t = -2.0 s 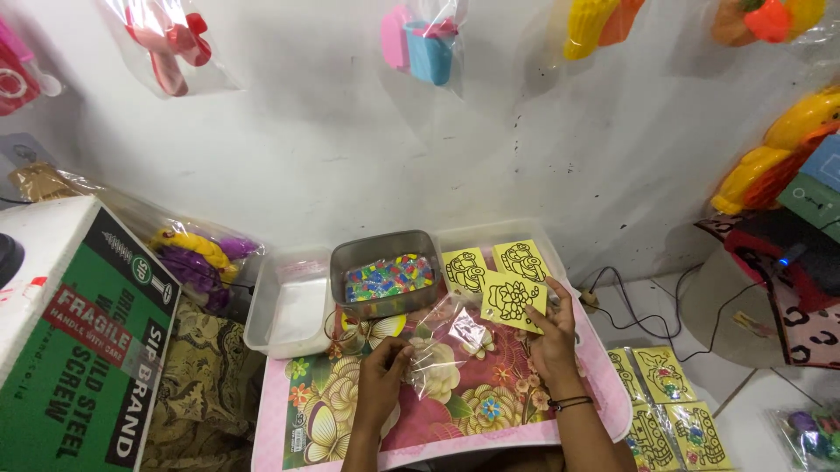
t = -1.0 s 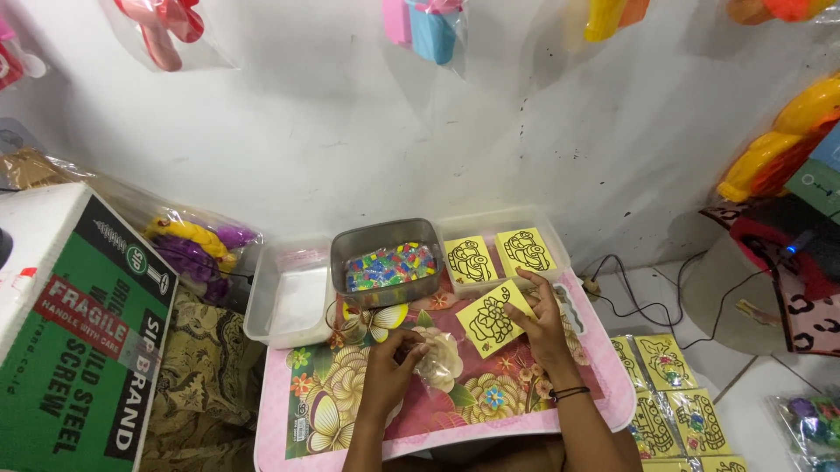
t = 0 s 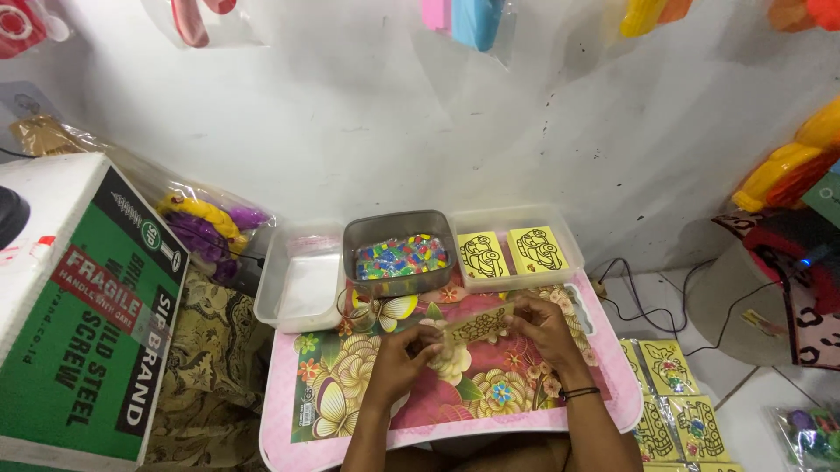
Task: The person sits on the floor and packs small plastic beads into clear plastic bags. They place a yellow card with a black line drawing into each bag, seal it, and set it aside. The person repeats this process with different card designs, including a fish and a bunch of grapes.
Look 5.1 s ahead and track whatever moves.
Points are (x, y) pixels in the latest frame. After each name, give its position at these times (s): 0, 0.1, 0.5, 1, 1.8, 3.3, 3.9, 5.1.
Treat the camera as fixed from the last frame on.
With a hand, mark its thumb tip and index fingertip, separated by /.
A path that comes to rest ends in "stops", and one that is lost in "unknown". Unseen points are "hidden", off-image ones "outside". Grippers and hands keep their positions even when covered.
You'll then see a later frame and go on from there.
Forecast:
yellow card with grape drawing: (478, 325) (477, 325) (461, 332) (459, 331) (448, 336) (441, 325) (444, 326) (437, 322)
clear plastic bag: (453, 344) (454, 342) (459, 338) (461, 333) (457, 336) (450, 323) stops
left hand: (439, 351)/(441, 338) (440, 350)/(442, 337) (437, 345)/(438, 332) (436, 343)/(433, 327) (435, 342)/(431, 324) (424, 329)/(426, 316) (428, 328)/(426, 328) (419, 326)/(422, 315)
right hand: (508, 320)/(507, 310) (506, 321)/(503, 313) (503, 328)/(497, 313) (496, 333)/(491, 319) (493, 343)/(486, 327) (538, 269)/(530, 287) (377, 267)/(420, 284) (487, 250)/(481, 239)

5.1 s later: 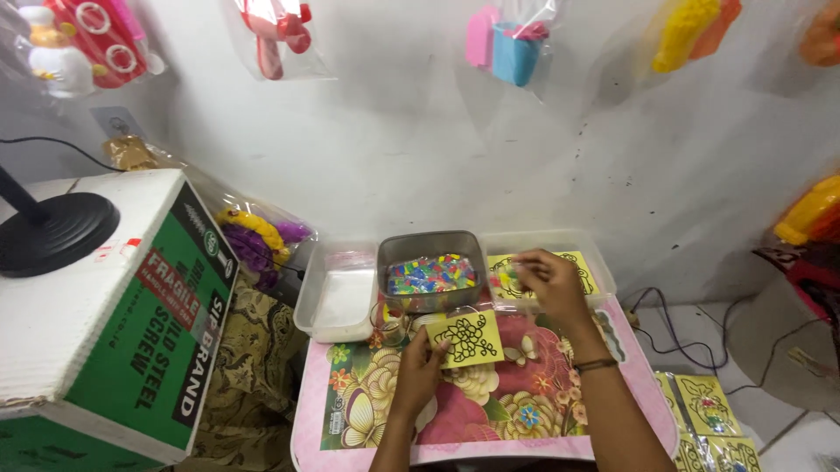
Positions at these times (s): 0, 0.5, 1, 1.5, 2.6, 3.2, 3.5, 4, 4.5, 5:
yellow card with grape drawing: (466, 340) (462, 341) (461, 343) (463, 345) (470, 358) (472, 358) (471, 362) stops
clear plastic bag: (475, 338) (472, 340) (471, 342) (473, 344) (482, 358) stops
small packet of colorful beads: (509, 278) (516, 322) (509, 337) (506, 340) (474, 348) (471, 343) (468, 347) stops
left hand: (448, 342)/(451, 331) (444, 346)/(447, 335) (443, 347)/(444, 330) (445, 347)/(447, 329) (458, 349)/(460, 343) (458, 353)/(459, 349) (456, 353)/(459, 353) (457, 351)/(461, 361) stops
right hand: (517, 270)/(512, 260) (540, 320)/(533, 309) (513, 329)/(510, 318) (502, 339)/(510, 329) (488, 354)/(488, 338) (483, 349)/(489, 348) (484, 356)/(481, 348) (480, 351)/(488, 352) stops

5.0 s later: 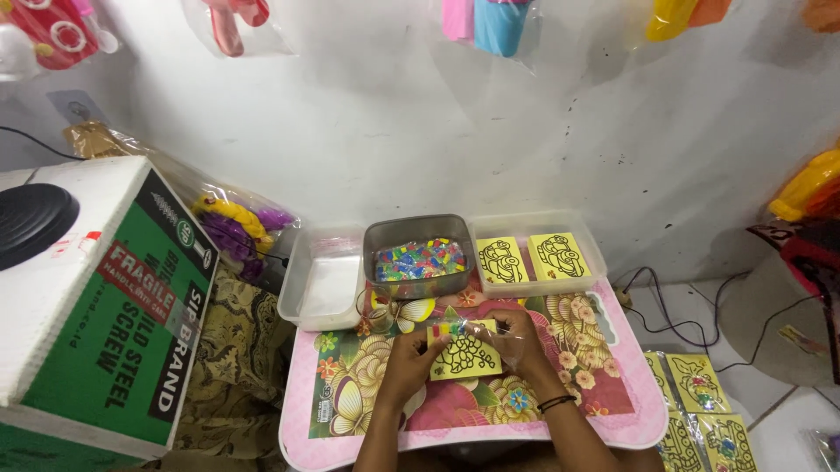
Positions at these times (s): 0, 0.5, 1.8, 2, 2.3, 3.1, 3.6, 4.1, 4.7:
yellow card with grape drawing: (465, 350) (459, 340) (460, 333) (459, 330) (457, 335) (464, 332) (462, 335) (458, 338) (450, 338)
clear plastic bag: (474, 349) (472, 337) (471, 329) (469, 327) (469, 330) (475, 327) (473, 329) (469, 331) (458, 336)
left hand: (448, 338)/(451, 349) (438, 332)/(441, 342) (432, 329)/(432, 343) (431, 331)/(429, 346) (429, 336)/(424, 353) (431, 339)/(436, 340) (430, 341)/(436, 343) (432, 341)/(438, 341) (432, 332)/(437, 336)
right hand: (469, 332)/(477, 335) (515, 298)/(503, 298) (387, 319)/(379, 303) (386, 319)/(383, 311) (393, 316)/(386, 312) (399, 324)/(377, 303) (392, 317)/(382, 309) (391, 313)/(386, 308) (478, 299)/(480, 300)

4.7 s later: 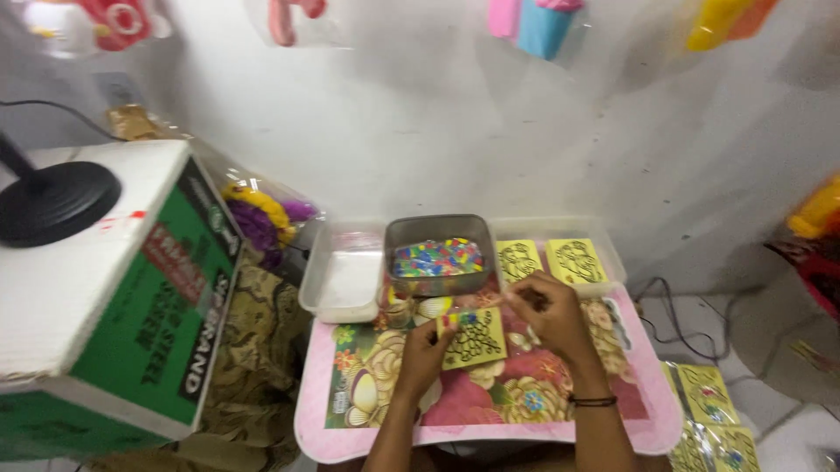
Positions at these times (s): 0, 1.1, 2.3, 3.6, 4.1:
yellow card with grape drawing: (471, 337) (469, 337) (468, 339) (468, 338) (491, 338)
small packet of colorful beads: (459, 320) (458, 320) (456, 321) (453, 317) (474, 336)
thin wooden stick: (507, 296) hidden (548, 333) hidden hidden
right hand: (506, 299)/(507, 300) (596, 347)/(601, 356) (550, 342)/(549, 336) (562, 318)/(541, 318) (519, 333)/(546, 297)

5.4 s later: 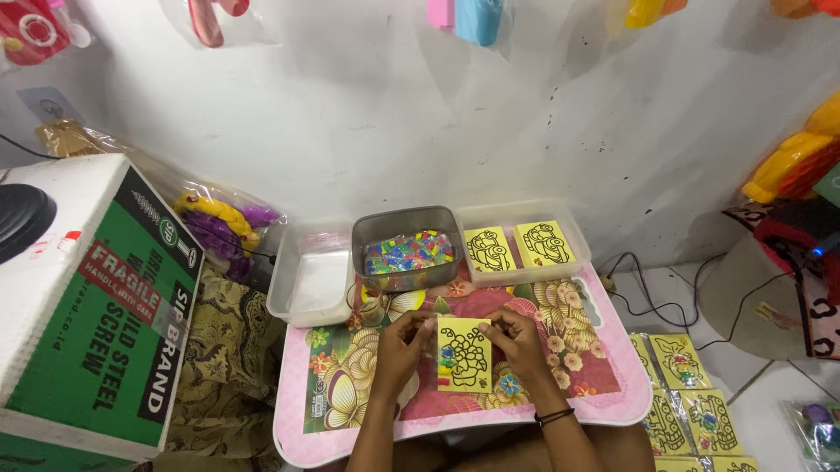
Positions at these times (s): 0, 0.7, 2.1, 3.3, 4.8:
yellow card with grape drawing: (465, 354) (470, 345) (463, 341) (573, 332) outside
clear plastic bag: (463, 351) (467, 345) (460, 341) (570, 332) outside
small packet of colorful beads: (446, 362) (453, 353) (444, 348) (542, 338) hidden
left hand: (432, 324)/(437, 317) (440, 333)/(439, 308) (440, 328)/(433, 297) (430, 328)/(432, 310) (424, 328)/(428, 323)
right hand: (482, 330)/(481, 330) (486, 319)/(484, 320) (481, 320)/(485, 296) (578, 318)/(573, 308) outside

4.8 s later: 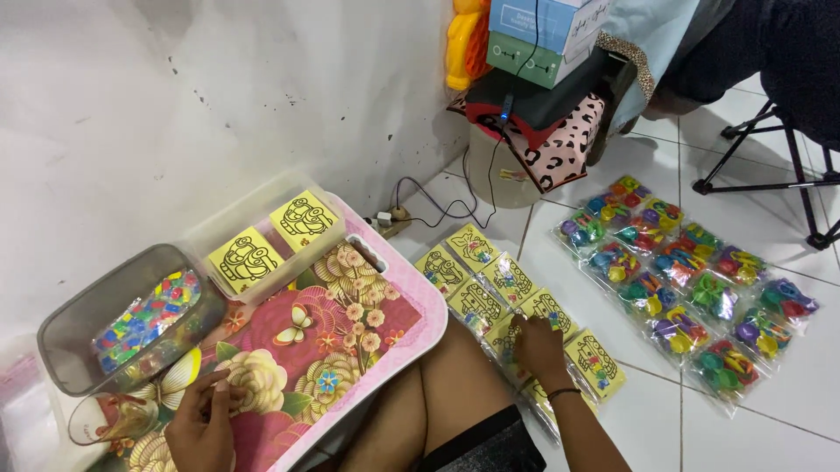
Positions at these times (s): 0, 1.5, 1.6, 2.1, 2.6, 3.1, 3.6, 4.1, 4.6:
yellow card with grape drawing: (514, 344) (470, 305) (469, 305) (473, 305) (477, 310) (477, 310) (477, 310) (477, 310) hidden
clear plastic bag: (514, 344) (470, 305) (469, 305) (473, 305) (477, 310) (477, 310) (477, 310) (477, 310) hidden
left hand: (223, 386)/(227, 377) (225, 390)/(229, 379) (226, 390)/(230, 380) (225, 390)/(230, 381) (225, 391)/(229, 384) (218, 406)/(221, 397) (217, 408)/(220, 401) (225, 398)/(230, 389) (225, 391)/(231, 378)
right hand: (523, 338)/(516, 325) (473, 322)/(460, 303) (472, 322)/(462, 302) (485, 320)/(474, 285) (497, 292)/(497, 281) (439, 285)/(433, 259) (438, 287)/(432, 257) (423, 238)/(425, 202) (247, 368)/(258, 356)

